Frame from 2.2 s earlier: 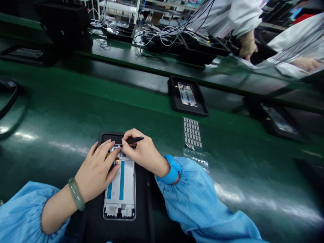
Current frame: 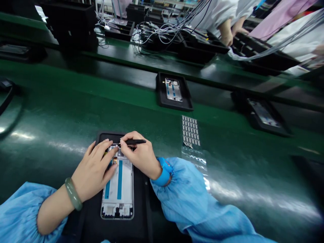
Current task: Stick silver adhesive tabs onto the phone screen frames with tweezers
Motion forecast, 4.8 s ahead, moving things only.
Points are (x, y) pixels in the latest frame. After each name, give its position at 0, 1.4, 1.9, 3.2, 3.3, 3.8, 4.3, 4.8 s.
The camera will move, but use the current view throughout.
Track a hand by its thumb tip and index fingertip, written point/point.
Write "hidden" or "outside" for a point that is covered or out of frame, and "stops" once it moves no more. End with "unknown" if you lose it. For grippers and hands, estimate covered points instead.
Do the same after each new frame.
black tweezers: (132, 142) (202, 121) (281, 145) (222, 153) (222, 153) (223, 153) (233, 155) (184, 152)
black tray with phone screen frame: (117, 186) (119, 184) (108, 89) (121, 74) stops
black tray with phone screen frame: (174, 91) (174, 91) (174, 91) (168, 117) (166, 130) (150, 185) stops
silver adhesive tab: hidden hidden hidden hidden hidden hidden (211, 154) (155, 149)
left hand: (115, 163)/(118, 149) (163, 196)/(142, 174) (104, 102)/(105, 103) (144, 139)/(147, 138) (141, 156)/(146, 156) (193, 205)/(198, 180) (199, 204)/(197, 180) (132, 160)/(134, 154)
right hand: (123, 142)/(122, 142) (178, 114)/(178, 115) (236, 138)/(232, 134) (214, 146)/(213, 140) (213, 146)/(213, 140) (212, 147)/(212, 144) (233, 148)/(228, 145) (173, 148)/(170, 148)

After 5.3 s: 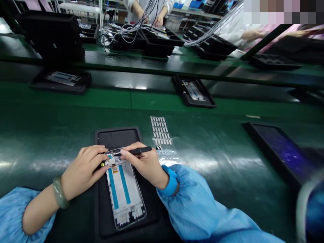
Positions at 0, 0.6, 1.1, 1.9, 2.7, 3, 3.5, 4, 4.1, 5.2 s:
black tweezers: (134, 151) (132, 152) (132, 153) (132, 153) (132, 153) (131, 154) (139, 147) (129, 144) (128, 145) (127, 150)
left hand: (107, 166)/(109, 160) (107, 166)/(110, 160) (107, 166)/(110, 159) (107, 167)/(110, 158) (106, 167)/(110, 158) (107, 166)/(111, 158) (115, 173)/(115, 158) (114, 171)/(115, 157) (114, 171)/(114, 156) (113, 170)/(113, 155)
right hand: (123, 152)/(123, 151) (122, 151)/(121, 151) (122, 152)/(121, 152) (122, 152)/(121, 152) (122, 152)/(121, 152) (122, 152)/(120, 152) (126, 146)/(126, 144) (119, 145)/(119, 145) (119, 147)/(118, 146) (118, 151)/(117, 151)

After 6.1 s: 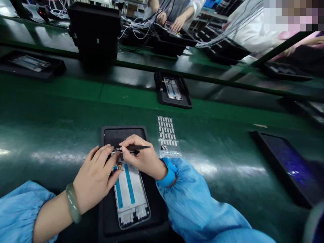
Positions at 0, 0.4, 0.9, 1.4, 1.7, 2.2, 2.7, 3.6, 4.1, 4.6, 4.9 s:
black tweezers: (134, 148) (132, 148) (130, 143) (133, 143) (131, 144) (142, 136) (139, 135) (137, 141) (136, 140) (125, 152) (182, 122)
right hand: (125, 148)/(123, 147) (123, 148)/(122, 148) (122, 145)/(121, 144) (126, 144)/(124, 145) (124, 146)/(123, 146) (129, 137)/(131, 137) (127, 137)/(129, 138) (126, 143)/(125, 143) (125, 142)/(125, 142) (121, 151)/(119, 154) (167, 116)/(169, 118)

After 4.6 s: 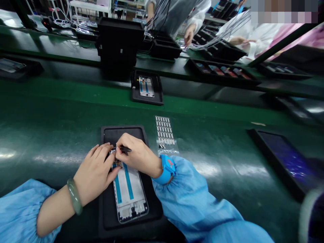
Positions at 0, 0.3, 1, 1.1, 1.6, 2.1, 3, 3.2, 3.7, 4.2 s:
black tweezers: (124, 149) (175, 119) (208, 133) (205, 136) (193, 137) (190, 137) (183, 140) (182, 140) (184, 139) (189, 136)
black tray with phone screen frame: (130, 180) (130, 181) (88, 104) (82, 87) (87, 77) stops
black tray with phone screen frame: (147, 87) (147, 87) (147, 87) (147, 87) (146, 84) (140, 87) (131, 144) (130, 160) (126, 170) (126, 170)
left hand: (118, 166)/(117, 153) (126, 166)/(124, 149) (97, 117)/(101, 121) (85, 104)/(89, 106) (135, 98)/(135, 97) (128, 101)/(131, 98) (126, 182)/(131, 179) (131, 210)/(130, 203) (177, 199)/(172, 171) (143, 171)/(145, 160)
right hand: (120, 148)/(118, 151) (161, 114)/(163, 116) (194, 126)/(195, 127) (192, 130)/(194, 131) (184, 133)/(184, 134) (181, 134)/(180, 135) (174, 137)/(175, 138) (174, 137)/(175, 136) (175, 137)/(176, 135) (187, 132)/(183, 133)

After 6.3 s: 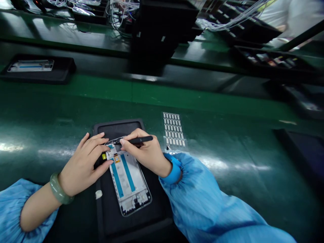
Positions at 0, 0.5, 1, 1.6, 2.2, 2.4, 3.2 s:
black tweezers: (135, 140) (134, 141) (141, 137) (132, 135) (128, 138) stops
left hand: (109, 160)/(110, 150) (109, 160)/(115, 147) stops
right hand: (122, 141)/(124, 142) (123, 141)/(124, 142) (125, 136)/(128, 136) (119, 138)/(120, 134) (119, 140)/(118, 137) stops

